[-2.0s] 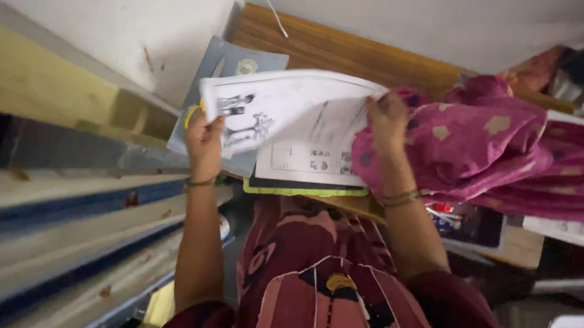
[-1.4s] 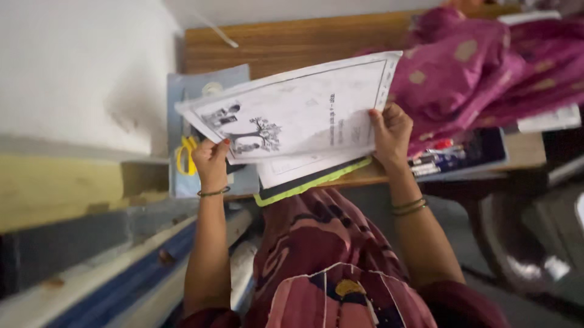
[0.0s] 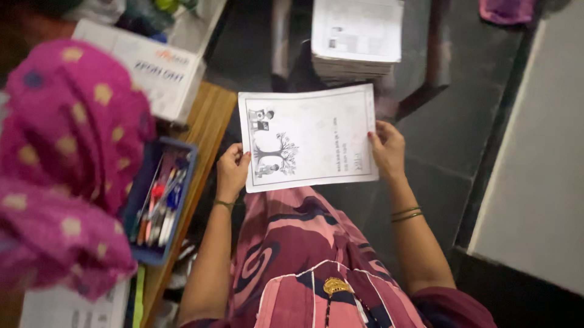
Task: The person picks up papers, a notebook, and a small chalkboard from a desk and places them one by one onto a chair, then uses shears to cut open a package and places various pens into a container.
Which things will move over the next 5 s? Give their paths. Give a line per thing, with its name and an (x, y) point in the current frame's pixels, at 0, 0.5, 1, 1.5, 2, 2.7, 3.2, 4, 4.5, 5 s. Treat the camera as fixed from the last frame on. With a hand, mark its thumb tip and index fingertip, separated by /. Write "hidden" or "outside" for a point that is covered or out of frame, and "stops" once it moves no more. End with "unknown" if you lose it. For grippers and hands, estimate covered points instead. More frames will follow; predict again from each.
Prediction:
white booklet with tree drawing: (308, 138) (331, 109) (347, 84) (356, 73) (356, 68) (354, 52) stops
printed worksheet with small pictures: (73, 308) (73, 308) (73, 308) (73, 308) (73, 308) (73, 308) (73, 308) (73, 308) (73, 308) (53, 314)
left hand: (248, 153)/(250, 149) (282, 105)/(281, 100) (308, 81)/(307, 77) (325, 73)/(318, 65) (329, 75)/(315, 55) (262, 70)/(232, 50) (129, 221)/(81, 234) outside (98, 327)/outside outside
right hand: (371, 132)/(373, 123) (384, 111)/(384, 104) (396, 88)/(394, 83) (407, 67)/(405, 61) (395, 70)/(406, 50) (293, 40)/outside (124, 207)/(84, 178) (67, 322)/(27, 319) (59, 318)/(18, 315) (9, 296)/(0, 301)

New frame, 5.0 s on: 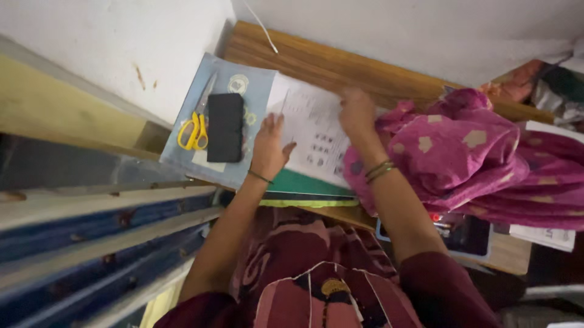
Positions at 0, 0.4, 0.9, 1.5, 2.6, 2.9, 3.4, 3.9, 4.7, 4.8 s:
printed worksheet with small pictures: (315, 132) (334, 105) (432, 125) outside outside outside outside outside outside outside
left hand: (297, 144)/(282, 110) (304, 92)/(301, 82) (376, 107)/(364, 83) outside outside outside outside outside outside outside
right hand: (348, 104)/(343, 98) (379, 87)/(390, 80) (537, 158)/(515, 149) outside outside outside outside outside outside outside

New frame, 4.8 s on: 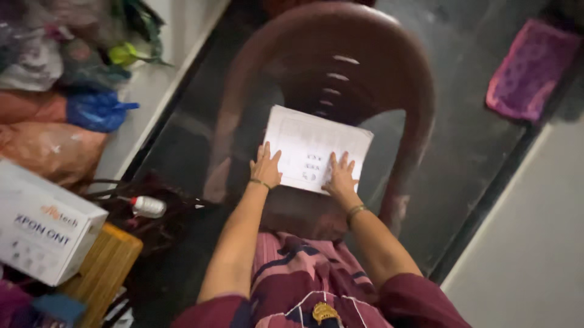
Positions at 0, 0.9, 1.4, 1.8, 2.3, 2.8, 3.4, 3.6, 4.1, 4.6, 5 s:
printed worksheet with small pictures: (316, 150) (311, 126) stops
left hand: (280, 174)/(279, 149) (164, 319)/(153, 287) outside outside outside outside outside outside outside outside outside
right hand: (320, 188)/(333, 152) outside outside outside outside outside outside outside outside outside outside

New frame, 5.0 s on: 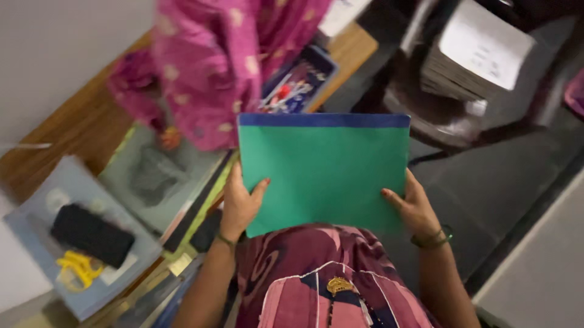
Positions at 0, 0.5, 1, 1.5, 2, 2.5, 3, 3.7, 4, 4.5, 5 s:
green notebook with blue spine: (323, 173) (473, 171) (496, 121) (560, 45) (582, 34) outside outside (348, 74) stops
left hand: (266, 177)/(250, 154) (387, 169)/(378, 142) (410, 126)/(404, 106) (454, 70)/(451, 56) (463, 68)/(457, 55) (466, 68)/(470, 46) (482, 76)/(500, 56) (401, 150)/(394, 148) (382, 168)/(375, 173) (302, 209)/(292, 204) (181, 202)/(168, 199)
right hand: (381, 190)/(385, 162) (495, 208)/(505, 188) (502, 172)/(512, 159) (540, 115)/(550, 103) (560, 90)/(565, 80) (551, 100)/(562, 91) (513, 105)/(538, 69) (498, 80)/(499, 67) (415, 104)/(409, 98) (300, 178)/(283, 172) (193, 182)/(165, 161)

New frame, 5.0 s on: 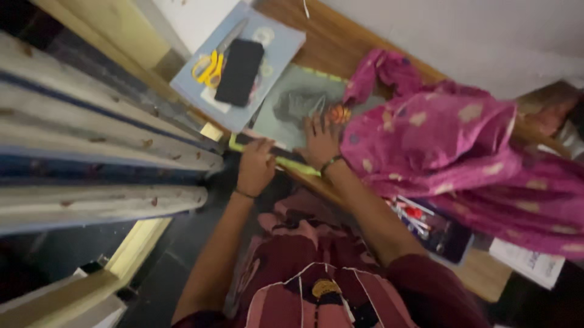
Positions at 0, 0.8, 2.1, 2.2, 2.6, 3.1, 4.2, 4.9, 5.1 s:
grey notebook with basketball cover: (303, 109) (312, 109) (311, 150) (312, 146) (313, 139) (352, 104) (412, 241) outside outside
left hand: (277, 156)/(276, 141) (241, 110)/(240, 99) (319, 133)/(316, 111) (317, 133)/(317, 115) (318, 121)/(309, 104) (304, 90)/(284, 74) (371, 187)/(389, 171) outside outside
right hand: (296, 152)/(308, 117) (332, 134)/(317, 120) (370, 204)/(378, 193) (363, 204)/(380, 195) (373, 205)/(382, 191) (369, 205)/(381, 197) (404, 280)/(412, 272) outside outside

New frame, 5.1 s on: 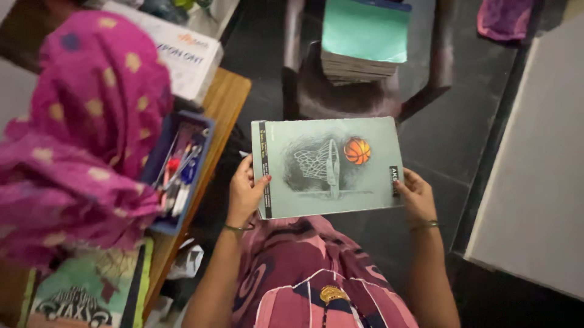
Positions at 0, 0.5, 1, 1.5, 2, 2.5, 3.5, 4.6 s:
grey notebook with basketball cover: (328, 168) (341, 140) (374, 84) (371, 69) (372, 70) (390, 66) (390, 66) hidden
left hand: (270, 178)/(260, 152) (290, 146)/(286, 129) (332, 85)/(330, 76) (334, 79)/(327, 70) (339, 85)/(323, 74) (346, 67)/(333, 43) outside outside
right hand: (395, 181)/(395, 169) (396, 162)/(399, 149) (420, 105)/(424, 96) (414, 80)/(420, 70) (403, 86)/(418, 72) (382, 64)/(392, 32) (190, 323)/outside (75, 314)/(66, 299)

